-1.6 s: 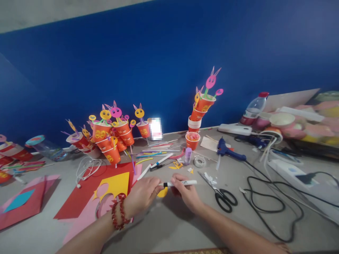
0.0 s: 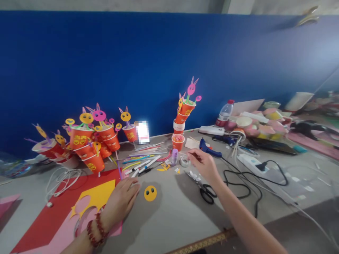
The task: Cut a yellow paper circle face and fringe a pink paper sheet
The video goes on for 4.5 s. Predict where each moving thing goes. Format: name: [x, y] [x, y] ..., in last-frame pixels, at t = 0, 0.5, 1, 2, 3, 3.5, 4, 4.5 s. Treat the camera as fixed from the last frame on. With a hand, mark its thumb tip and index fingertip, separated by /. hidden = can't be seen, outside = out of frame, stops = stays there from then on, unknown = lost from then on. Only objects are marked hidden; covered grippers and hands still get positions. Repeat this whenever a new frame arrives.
clear pen with black grip: [150, 169] [150, 169] [150, 169] [167, 189] [153, 174] [156, 179] [170, 191] [172, 194]
black pen cap: [142, 174] [142, 174] [145, 181] [151, 198] [143, 180] [149, 183] [154, 198] [157, 210]
left hand: [135, 189]/[140, 186] [133, 174]/[134, 175] [142, 173]/[142, 175] [149, 197]/[148, 197] [138, 181]/[138, 182] [143, 185]/[144, 186] [149, 197]/[148, 203] [145, 208]/[149, 223]
right hand: [186, 156]/[184, 158] [163, 191]/[163, 196] [156, 183]/[158, 188] [149, 188]/[151, 191] [157, 173]/[156, 166] [152, 180]/[152, 182] [151, 188]/[154, 196] [158, 186]/[161, 193]

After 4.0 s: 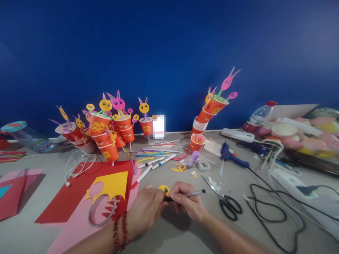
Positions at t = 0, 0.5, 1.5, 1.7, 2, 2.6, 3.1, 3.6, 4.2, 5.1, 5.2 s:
black pen cap: [167, 200] [170, 213] [160, 222] stops
left hand: [166, 200]/[164, 205] [163, 213]/[164, 228] [159, 217]/[159, 213] stops
right hand: [171, 193]/[173, 201] [180, 193]/[182, 200] [171, 194]/[172, 197] stops

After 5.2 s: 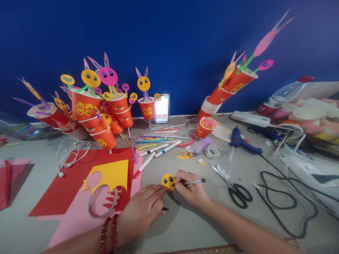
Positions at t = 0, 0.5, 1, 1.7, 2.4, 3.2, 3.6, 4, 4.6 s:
clear pen with black grip: [190, 182] [190, 182] [191, 182] [191, 181] [194, 180] [199, 190] [191, 207] [190, 223] [203, 236]
black pen cap: [165, 209] [165, 209] [165, 209] [166, 209] [165, 209] [164, 201] [163, 203] [163, 216] hidden
left hand: [165, 209]/[164, 204] [166, 209]/[165, 204] [166, 208]/[164, 204] [166, 208]/[164, 205] [166, 208]/[164, 204] [164, 203]/[165, 201] [167, 204]/[167, 200] [168, 222]/[162, 215] [167, 244]/[154, 232]
right hand: [177, 183]/[181, 188] [178, 182]/[181, 187] [178, 181]/[181, 187] [178, 182]/[180, 186] [179, 180]/[182, 185] [182, 186]/[179, 187] [175, 206]/[172, 205] [170, 225]/[174, 230] [176, 240]/[188, 232]

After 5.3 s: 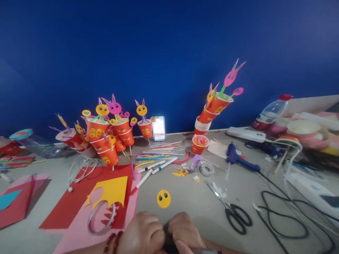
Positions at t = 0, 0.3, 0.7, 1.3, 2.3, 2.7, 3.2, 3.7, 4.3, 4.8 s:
clear pen with black grip: [204, 251] [153, 168] [149, 162] hidden hidden hidden hidden hidden hidden hidden
left hand: outside/[157, 247] [146, 176]/[144, 179] [142, 166]/[143, 164] [167, 209]/[162, 195] [163, 205]/[162, 193] [164, 205]/[164, 194] [158, 199]/[160, 190] [156, 198]/[157, 193] stops
right hand: [180, 247]/[183, 250] [161, 217]/[168, 221] [173, 188]/[175, 195] [174, 200]/[168, 196] [173, 202]/[167, 194] [175, 203]/[167, 194] [168, 198]/[170, 191] [168, 195]/[173, 196] stops

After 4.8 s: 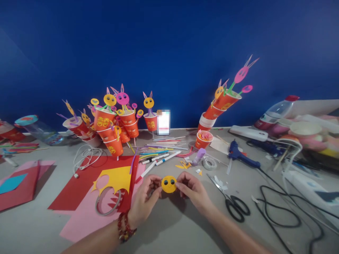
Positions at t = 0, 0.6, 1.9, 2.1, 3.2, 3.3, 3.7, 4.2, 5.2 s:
yellow paper circle face: [169, 184] [169, 184] [168, 187] [168, 187] [168, 187] [167, 187] [167, 189] [165, 189] [165, 194]
left hand: [162, 186]/[162, 182] [162, 187]/[162, 182] [167, 195]/[161, 183] [167, 194]/[162, 183] [169, 196]/[163, 180] [169, 197]/[164, 180] [169, 197]/[165, 181] [163, 195]/[169, 185] [141, 157]/[140, 159]
right hand: [175, 182]/[180, 186] [175, 182]/[179, 186] [173, 184]/[177, 188] [174, 183]/[177, 187] [172, 191]/[176, 191] [171, 193]/[175, 193] [171, 199]/[172, 194] [167, 203]/[169, 180] [168, 204]/[164, 189]

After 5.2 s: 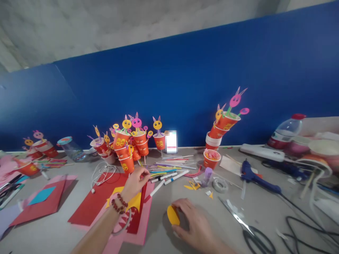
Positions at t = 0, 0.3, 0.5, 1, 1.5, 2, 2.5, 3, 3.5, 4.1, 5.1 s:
yellow paper circle face: [173, 216] [172, 222] [172, 223] [173, 221] [173, 221] [174, 219] [174, 219] [172, 217] [171, 206] [164, 212] [163, 211]
left hand: [150, 174]/[150, 176] [158, 167]/[159, 168] [166, 162]/[165, 161] [173, 166]/[172, 163] [172, 168]/[171, 163] [170, 167]/[171, 164] [156, 164]/[157, 166] [129, 207]/[130, 191] [130, 212]/[133, 194] [169, 227]/[164, 196] [163, 220]/[169, 204]
right hand: [176, 228]/[173, 211] [172, 235]/[177, 219] [172, 238]/[176, 218] [169, 239]/[175, 217] [170, 238]/[176, 217] [172, 232]/[176, 215] [172, 234]/[174, 215] [173, 226]/[173, 213] [172, 206]/[170, 208] [169, 211]/[168, 208] [182, 227]/[180, 217]

